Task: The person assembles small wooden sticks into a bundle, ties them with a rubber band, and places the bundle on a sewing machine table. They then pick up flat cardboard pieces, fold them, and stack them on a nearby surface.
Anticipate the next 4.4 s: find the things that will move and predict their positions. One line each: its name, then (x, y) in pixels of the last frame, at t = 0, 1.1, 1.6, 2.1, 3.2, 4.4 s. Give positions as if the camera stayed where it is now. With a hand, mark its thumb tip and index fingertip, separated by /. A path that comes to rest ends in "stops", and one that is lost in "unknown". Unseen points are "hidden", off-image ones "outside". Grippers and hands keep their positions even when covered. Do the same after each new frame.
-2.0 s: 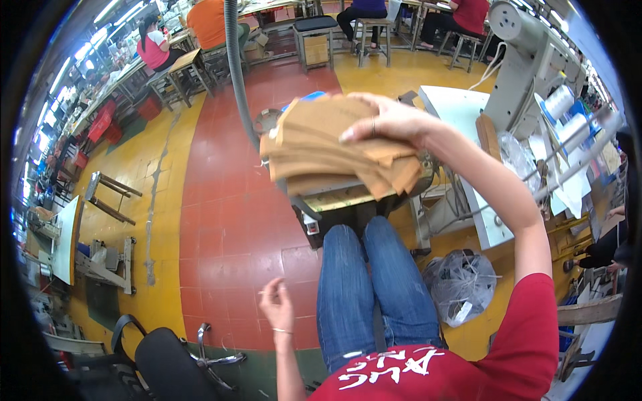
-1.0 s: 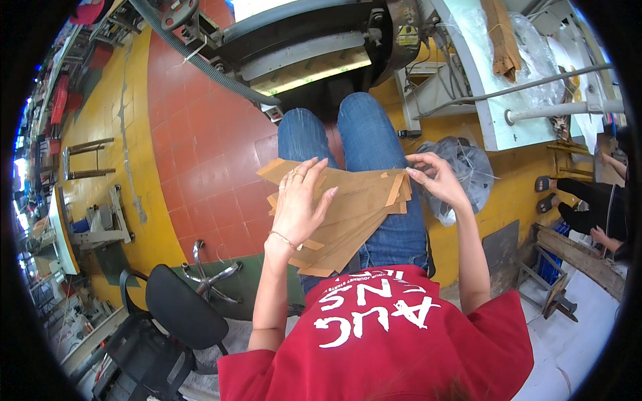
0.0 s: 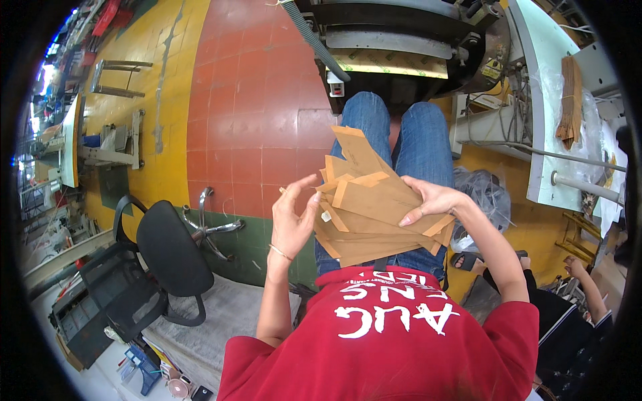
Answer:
stack of brown cardboard pieces: (376, 211) (392, 158) (411, 195) (413, 200) (409, 203) (421, 199)
left hand: (317, 195)/(313, 179) (363, 182)/(397, 161) (415, 174)/(407, 190) (396, 180)/(396, 153) (380, 183)/(380, 175) (395, 210)/(397, 199)
right hand: (404, 226)/(390, 190) (389, 263)/(384, 217) (383, 222)/(377, 199) (459, 180)/(471, 166) (412, 195)/(407, 164) (422, 222)/(430, 202)

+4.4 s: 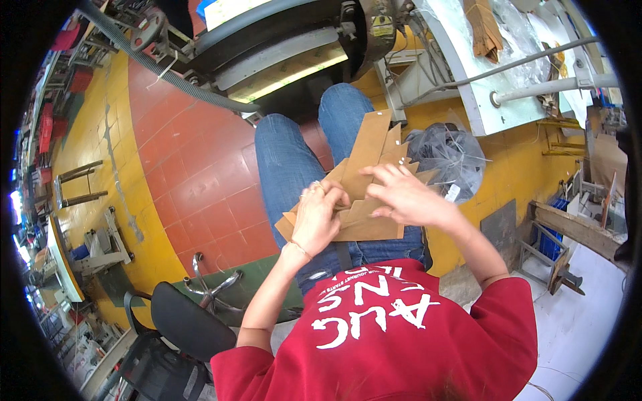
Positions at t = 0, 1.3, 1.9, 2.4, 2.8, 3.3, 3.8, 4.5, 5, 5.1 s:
stack of brown cardboard pieces: (363, 190) (355, 188) (346, 193) (363, 189) (360, 192) (360, 189) (353, 194) (376, 208) (344, 196) (344, 197)
small stack of brown cardboard strips: hidden hidden hidden hidden hidden hidden hidden (327, 205) (260, 245) (245, 247)
left hand: (344, 211)/(341, 200) (369, 201)/(368, 192) (268, 205)/(262, 195) (321, 202)/(313, 187) (310, 206)/(310, 187) (325, 222)/(319, 198) (334, 231)/(294, 193) (329, 207)/(350, 184) (188, 226)/(221, 197) (178, 244)/(217, 200)
right hand: (373, 212)/(370, 190) (478, 190)/(460, 163) (378, 203)/(346, 171) (401, 210)/(398, 187) (346, 220)/(335, 184) (361, 220)/(353, 197) (363, 230)/(365, 205) (292, 186)/(268, 145) (352, 203)/(347, 174) (365, 212)/(356, 182)

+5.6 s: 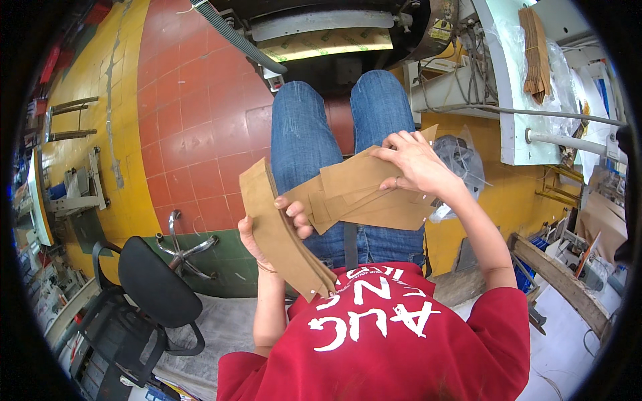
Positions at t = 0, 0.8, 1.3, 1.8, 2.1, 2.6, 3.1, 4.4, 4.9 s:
stack of brown cardboard pieces: (363, 188) (360, 193) (357, 193) (357, 194) (360, 192) (348, 191) (352, 184) (366, 193) (357, 201)
small stack of brown cardboard strips: (281, 233) (265, 225) (261, 227) (260, 225) (262, 224) (251, 227) (250, 229) (254, 223) (247, 228)
left hand: (241, 220)/(280, 194) (227, 216)/(255, 195) (218, 220)/(249, 199) (223, 218)/(252, 196) (224, 218)/(252, 195) (212, 224)/(238, 199) (212, 226)/(239, 200) (212, 221)/(243, 193) (208, 226)/(235, 198)
right hand: (388, 189)/(377, 155) (407, 219)/(405, 189) (387, 220)/(383, 189) (377, 224)/(369, 185) (378, 231)/(371, 198) (370, 214)/(350, 169) (349, 190)/(333, 154) (378, 218)/(365, 177) (374, 229)/(360, 190)

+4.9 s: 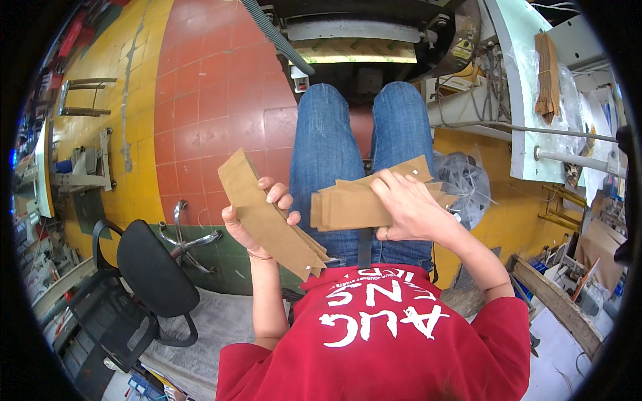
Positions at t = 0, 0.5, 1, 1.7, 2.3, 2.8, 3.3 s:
stack of brown cardboard pieces: (376, 200) (383, 191) (366, 188) (359, 165) (395, 223) stops
small stack of brown cardboard strips: (267, 217) (278, 212) (262, 213) (314, 191) (339, 195) (355, 197) (362, 197)
left hand: (226, 210)/(258, 186) (257, 189)/(271, 169) (228, 206)/(250, 177) (288, 174)/(319, 146) (315, 195)/(372, 161) (337, 175)/(383, 160) (358, 200)/(389, 185)
right hand: (387, 232)/(378, 193) (386, 207)/(375, 156) (358, 211)/(359, 158) (375, 184)/(369, 147) (365, 176)/(377, 122) (370, 146)/(364, 92) (391, 205)/(392, 163)

